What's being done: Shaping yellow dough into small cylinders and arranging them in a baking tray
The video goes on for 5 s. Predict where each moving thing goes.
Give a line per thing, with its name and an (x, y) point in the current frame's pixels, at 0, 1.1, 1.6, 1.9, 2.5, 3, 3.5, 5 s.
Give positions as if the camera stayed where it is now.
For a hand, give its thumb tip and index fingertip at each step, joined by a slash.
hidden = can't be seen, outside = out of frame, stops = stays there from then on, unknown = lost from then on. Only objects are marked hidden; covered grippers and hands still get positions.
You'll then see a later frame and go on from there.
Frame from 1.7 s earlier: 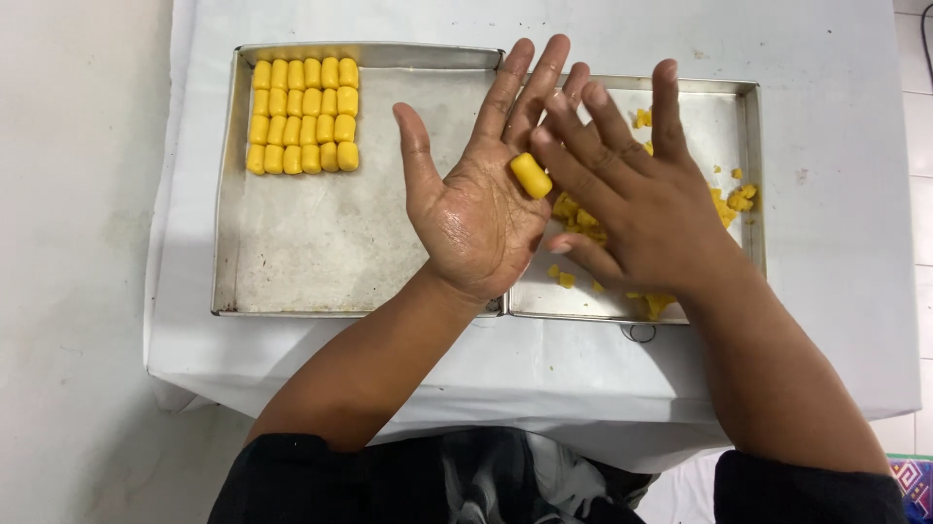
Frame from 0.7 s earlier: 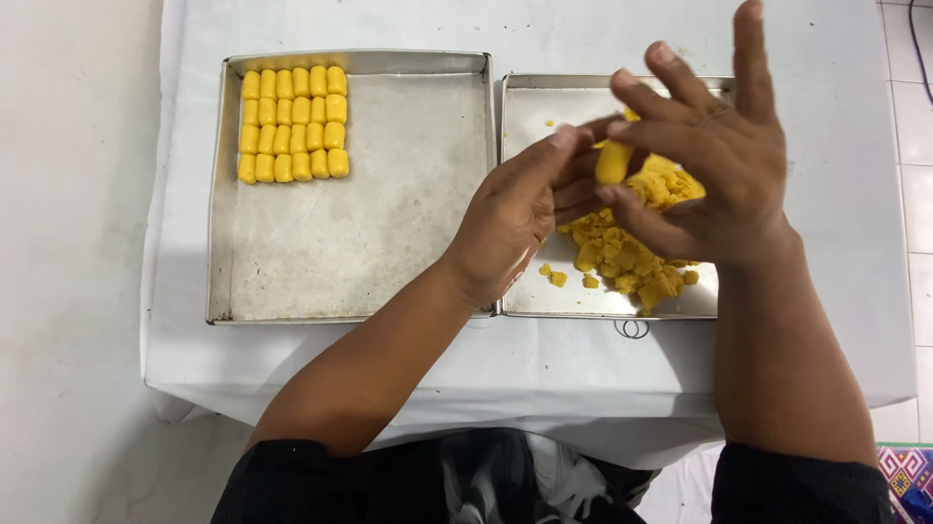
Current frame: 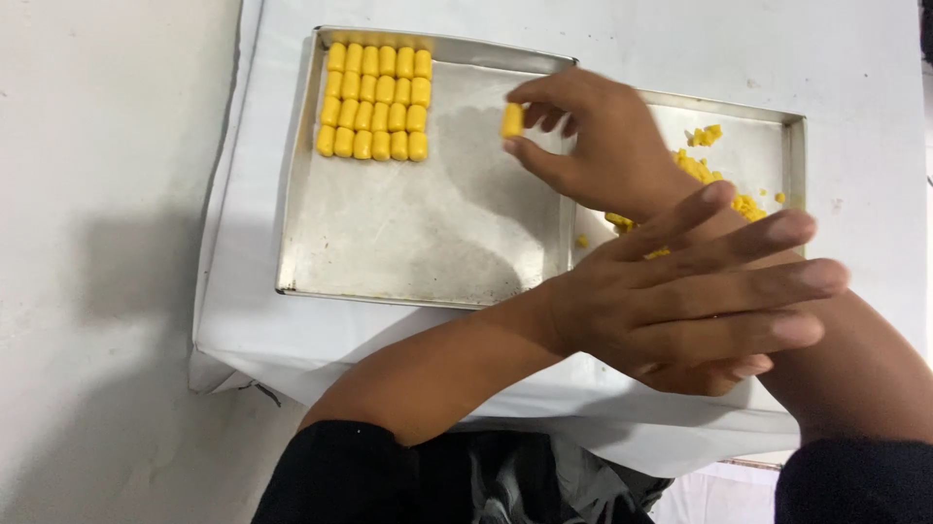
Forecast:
small yellow dough cylinder: (512, 121) (437, 66) stops
small yellow dough piece: hidden hidden hidden hidden hidden hidden (742, 159) (789, 137)
left hand: (756, 353)/(808, 319) (773, 369)/(805, 339) (747, 419)/(762, 391) (755, 427)/(705, 384) (751, 410)/(710, 376) (753, 404)/(714, 373) (752, 403)/(711, 374) (743, 400)/(707, 372)
right hand: (507, 144)/(510, 101) (437, 89)/(440, 61) (710, 72)/(706, 53) (709, 151)/(701, 129) (726, 145)/(719, 121) (707, 173)/(718, 152) (750, 158)/(744, 144) (771, 147)/(779, 138)

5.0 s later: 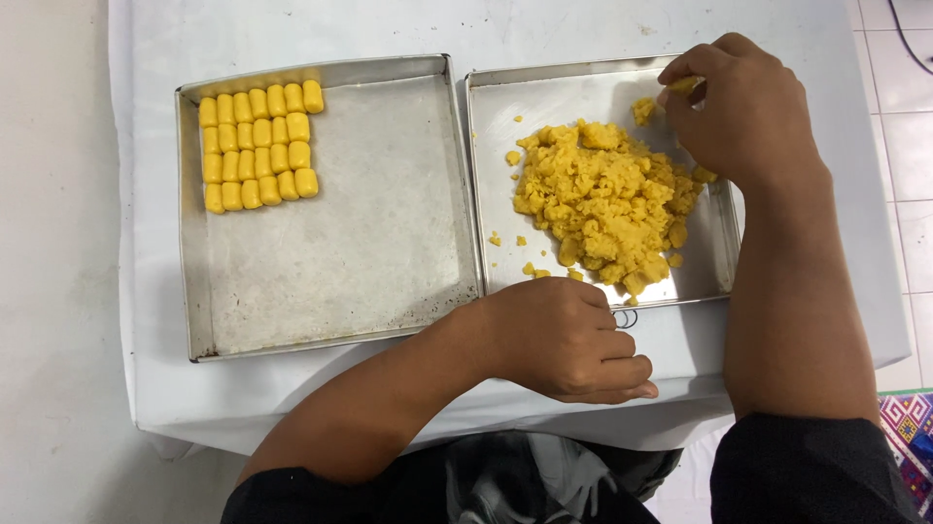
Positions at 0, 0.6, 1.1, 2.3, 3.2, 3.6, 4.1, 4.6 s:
small yellow dough piece: (682, 87) (666, 94) (668, 101) (686, 74) (672, 52) hidden hidden hidden
left hand: (648, 389)/(611, 364) (652, 392)/(616, 365) (651, 390)/(612, 365) (663, 424)/(640, 392) (640, 373)/(637, 355) (421, 155)/(512, 105) (374, 152)/(485, 94) (377, 155)/(497, 71)
right hand: (666, 102)/(674, 90) (649, 111)/(667, 85) (667, 119)/(657, 104) (707, 84)/(685, 68) (678, 48)/(674, 35) (502, 235)/(478, 241) (489, 271)/(450, 214) (504, 307)/(464, 231)

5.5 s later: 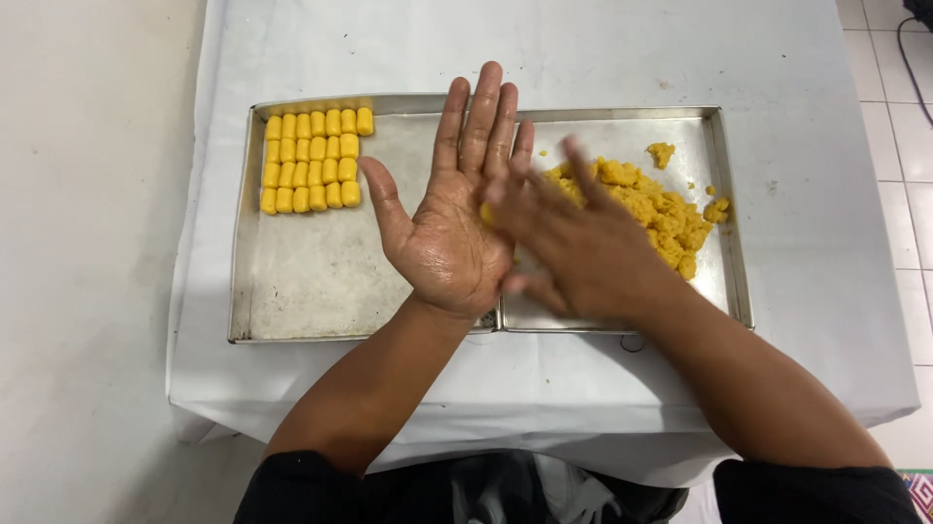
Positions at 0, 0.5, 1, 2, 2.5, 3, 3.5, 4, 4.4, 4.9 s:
small yellow dough piece: (488, 213) (496, 209) (502, 207) (590, 182) (513, 217) (498, 212) (481, 207) (476, 230) (522, 215) (545, 232)
left hand: (351, 163)/(457, 79) (345, 165)/(448, 70) (389, 143)/(499, 84) (558, 170)/(594, 168) (449, 142)/(555, 120) (391, 157)/(502, 95) (381, 156)/(491, 88) (389, 156)/(499, 91) (426, 146)/(538, 115) (466, 150)/(577, 133)
right hand: (502, 302)/(478, 207) (496, 335)/(463, 250) (510, 249)/(495, 179) (578, 194)/(591, 160) (512, 249)/(505, 195) (499, 305)/(473, 211) (500, 332)/(477, 212) (514, 379)/(457, 266) (538, 250)/(537, 175) (543, 250)/(548, 216)

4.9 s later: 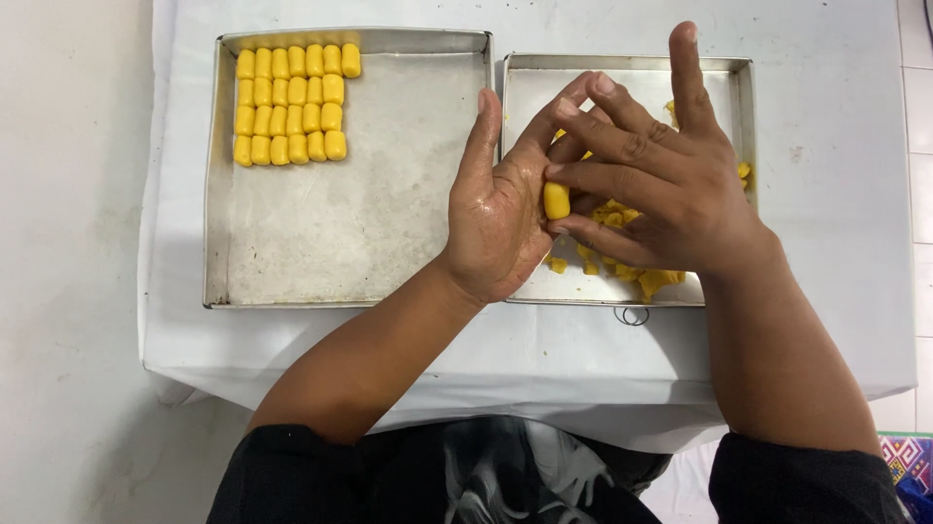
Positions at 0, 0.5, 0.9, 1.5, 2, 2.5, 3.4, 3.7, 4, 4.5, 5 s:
small yellow dough piece: (557, 199) (523, 180) (522, 170) hidden hidden (514, 167) (545, 201) (553, 200) (622, 151) stops
left hand: (473, 101)/(600, 85) (420, 106)/(544, 55) (392, 110)/(527, 43) (389, 106)/(523, 34) (380, 114)/(511, 41) (381, 111)/(509, 33) (471, 99)/(595, 76) (471, 101)/(588, 78) (561, 118)/(618, 117) (597, 151)/(617, 129) (599, 154)/(611, 132)
right hand: (553, 220)/(561, 181) (519, 251)/(511, 142) (522, 244)/(511, 126) (501, 289)/(474, 179) (504, 302)/(475, 185) (513, 255)/(501, 136) (543, 217)/(540, 176) (549, 212)/(558, 181) (618, 160)/(621, 126) (615, 154)/(628, 124) (611, 155)/(625, 120)

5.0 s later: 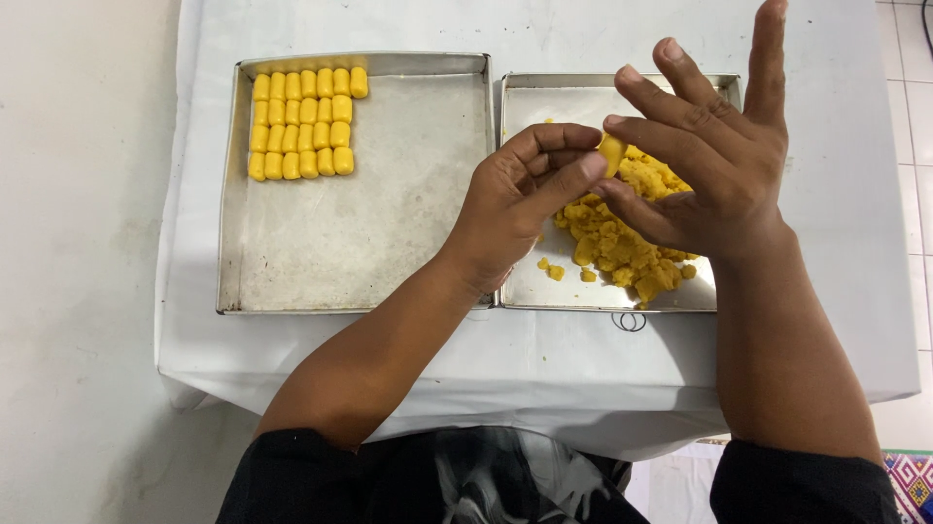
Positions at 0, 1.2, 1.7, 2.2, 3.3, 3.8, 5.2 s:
small yellow dough piece: (611, 153) (594, 164) (435, 121) (372, 117) (360, 106) stops
left hand: (588, 163)/(600, 143) (605, 176)/(588, 136) (443, 128)/(421, 89) (382, 114)/(365, 82) (359, 126)/(354, 90) (359, 116)/(355, 89) (341, 132)/(366, 104)
right hand: (600, 164)/(612, 131) (597, 164)/(598, 143) (641, 157)/(644, 105) (657, 153)/(643, 115) (627, 146)/(611, 133) (625, 147)/(604, 143) (619, 151)/(602, 150)

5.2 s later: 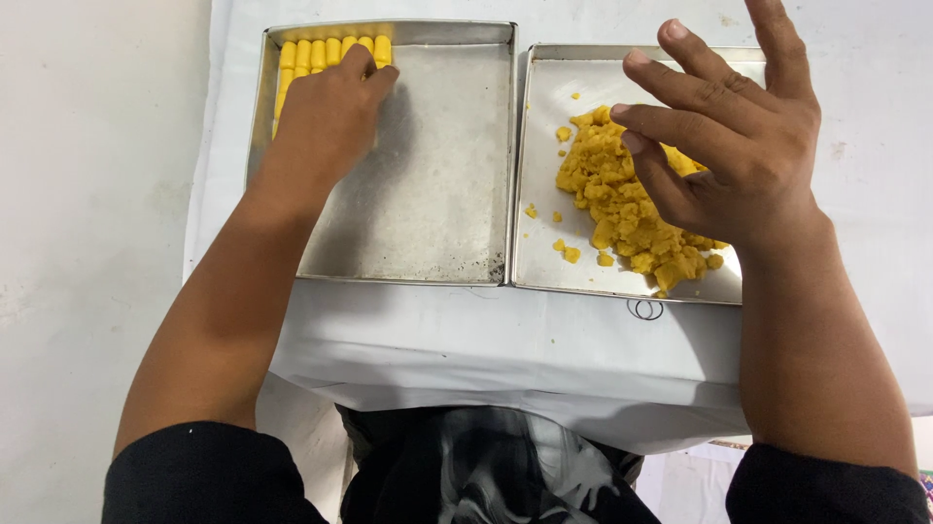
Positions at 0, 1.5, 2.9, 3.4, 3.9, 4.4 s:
left hand: (364, 101)/(389, 74) (395, 114)/(358, 45) (665, 191)/(681, 112) (630, 189)/(626, 161) (634, 186)/(629, 166) (633, 187)/(633, 166)
right hand: (644, 124)/(626, 122) (632, 126)/(623, 128) (717, 165)/(723, 145) (723, 170)/(737, 149) (750, 128)/(754, 111) (741, 185)/(756, 162)

